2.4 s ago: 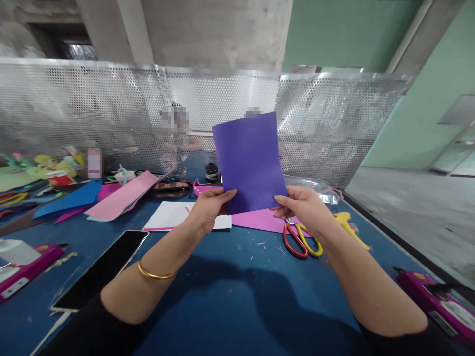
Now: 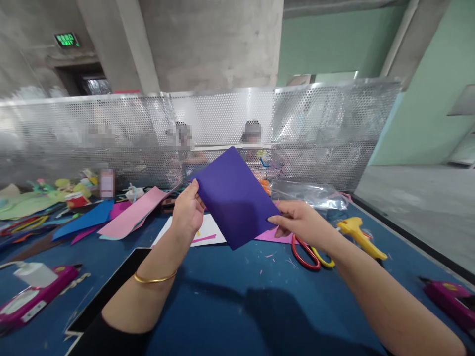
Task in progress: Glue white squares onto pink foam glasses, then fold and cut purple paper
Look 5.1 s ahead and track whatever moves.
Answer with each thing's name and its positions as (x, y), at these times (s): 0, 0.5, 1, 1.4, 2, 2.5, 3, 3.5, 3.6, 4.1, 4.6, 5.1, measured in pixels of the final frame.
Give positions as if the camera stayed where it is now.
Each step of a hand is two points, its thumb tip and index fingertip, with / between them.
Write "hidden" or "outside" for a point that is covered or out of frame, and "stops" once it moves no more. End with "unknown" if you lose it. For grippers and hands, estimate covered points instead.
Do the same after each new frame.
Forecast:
purple paper sheet: (235, 198) (243, 214) (267, 236) (265, 241) (275, 255) (278, 243) (285, 234) (288, 235) (288, 233) (295, 227) (296, 225) (287, 234)
left hand: (201, 178)/(204, 179) (211, 183)/(211, 183) (236, 192)/(235, 194) (236, 194)/(234, 195) (241, 196)/(239, 201) (256, 207)/(254, 209) (262, 215)/(260, 217) (266, 220)/(262, 228) (268, 222)/(264, 229) (274, 237)/(272, 243) (277, 250)/(271, 255) (274, 278)/(267, 284)
right hand: (267, 219)/(268, 224) (266, 213)/(268, 218) (280, 195)/(281, 205) (279, 196)/(279, 200) (284, 194)/(285, 199) (293, 188)/(295, 192) (303, 183)/(305, 187) (307, 181)/(310, 185) (308, 181)/(311, 186) (313, 179)/(317, 183) (319, 176)/(321, 182) (306, 183)/(308, 189)

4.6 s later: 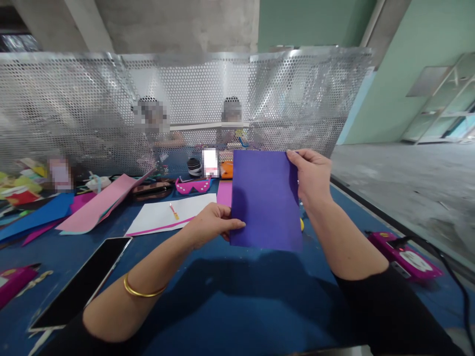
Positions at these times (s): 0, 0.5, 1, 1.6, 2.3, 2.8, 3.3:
purple paper sheet: (266, 200) (257, 209) (205, 236) (241, 300) (227, 308) stops
left hand: (248, 224)/(243, 229) (244, 249)/(239, 255) (213, 286)/(206, 294) (183, 294)/(185, 292) (191, 294)/(194, 292) (196, 271)/(198, 270) (196, 340)/(203, 308)
right hand: (287, 151)/(289, 157) (275, 158)/(277, 164) (232, 210)/(232, 216) (262, 281)/(264, 274) (262, 277)/(255, 264) (284, 297)/(263, 288) (281, 298)/(268, 295)

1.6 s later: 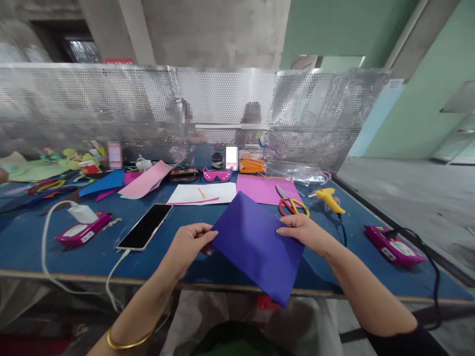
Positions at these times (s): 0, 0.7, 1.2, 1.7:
purple paper sheet: (258, 243) (245, 253) stops
left hand: (221, 230)/(219, 234) (222, 237)/(222, 240) (224, 227)/(224, 229) (225, 264)/(229, 250)
right hand: (273, 233)/(274, 235) (272, 237)/(267, 231) (287, 253)/(272, 245) (285, 253)/(275, 252)

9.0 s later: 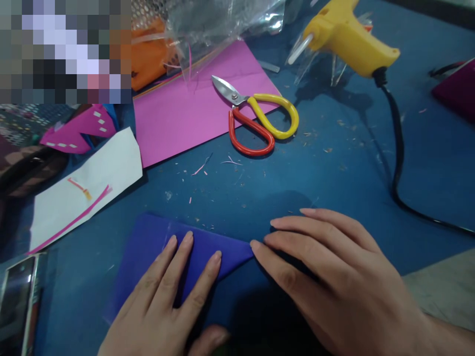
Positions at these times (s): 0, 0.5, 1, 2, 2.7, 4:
purple paper sheet: (174, 262) (167, 270) hidden hidden hidden outside
left hand: (212, 317)/(218, 260) (198, 288)/(193, 248) unknown
right hand: (276, 268)/(250, 250) (264, 254)/(253, 252) unknown

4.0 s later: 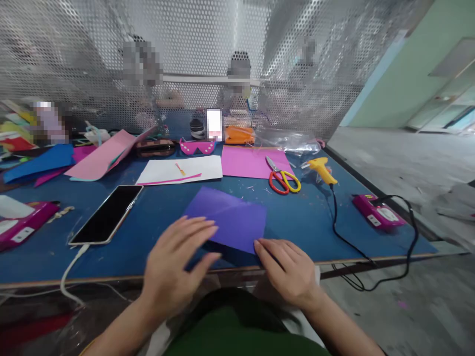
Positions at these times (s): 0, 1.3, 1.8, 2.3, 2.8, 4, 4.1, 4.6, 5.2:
purple paper sheet: (227, 220) (230, 217) (235, 224) (227, 223) (236, 232) (230, 215) (230, 215) (230, 217) (226, 215)
left hand: (210, 245)/(215, 230) (209, 261)/(216, 258) (198, 260)/(207, 255) (190, 256)/(198, 251) (191, 253)/(199, 248) (189, 244)/(192, 250) (191, 246)/(193, 250) (207, 240)/(199, 246) (205, 235)/(196, 249)
right hand: (267, 254)/(255, 245) (266, 245)/(258, 248) (267, 233)/(253, 232) (259, 228)/(245, 231) (264, 242)/(253, 241) (249, 222)/(262, 231) (248, 222)/(261, 230) (248, 223)/(261, 230) (235, 219)/(247, 216)

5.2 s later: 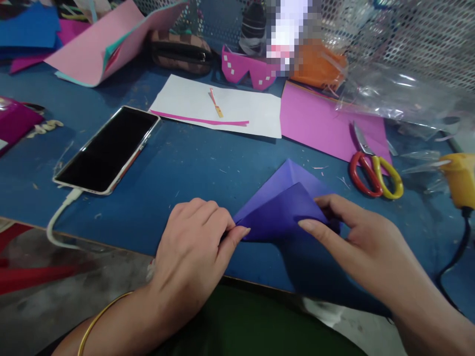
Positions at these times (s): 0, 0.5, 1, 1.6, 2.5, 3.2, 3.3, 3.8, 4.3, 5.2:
purple paper sheet: (282, 205) (275, 203) (270, 203) stops
left hand: (243, 225)/(227, 242) (226, 240)/(214, 227) (223, 234)/(216, 236) (219, 228)/(216, 237) (220, 230)/(224, 232) (214, 236)/(239, 218) (213, 235)/(238, 218) (215, 235)/(238, 217) (213, 236)/(238, 217) (202, 237)/(215, 220)
right hand: (299, 218)/(310, 214) (276, 198)/(312, 214) (277, 204)/(311, 217) (273, 201)/(306, 215) (269, 198)/(301, 211) (268, 187)/(294, 203) (267, 186)/(292, 202) (265, 185)/(284, 193) (265, 180)/(283, 192) (266, 185)/(284, 192)

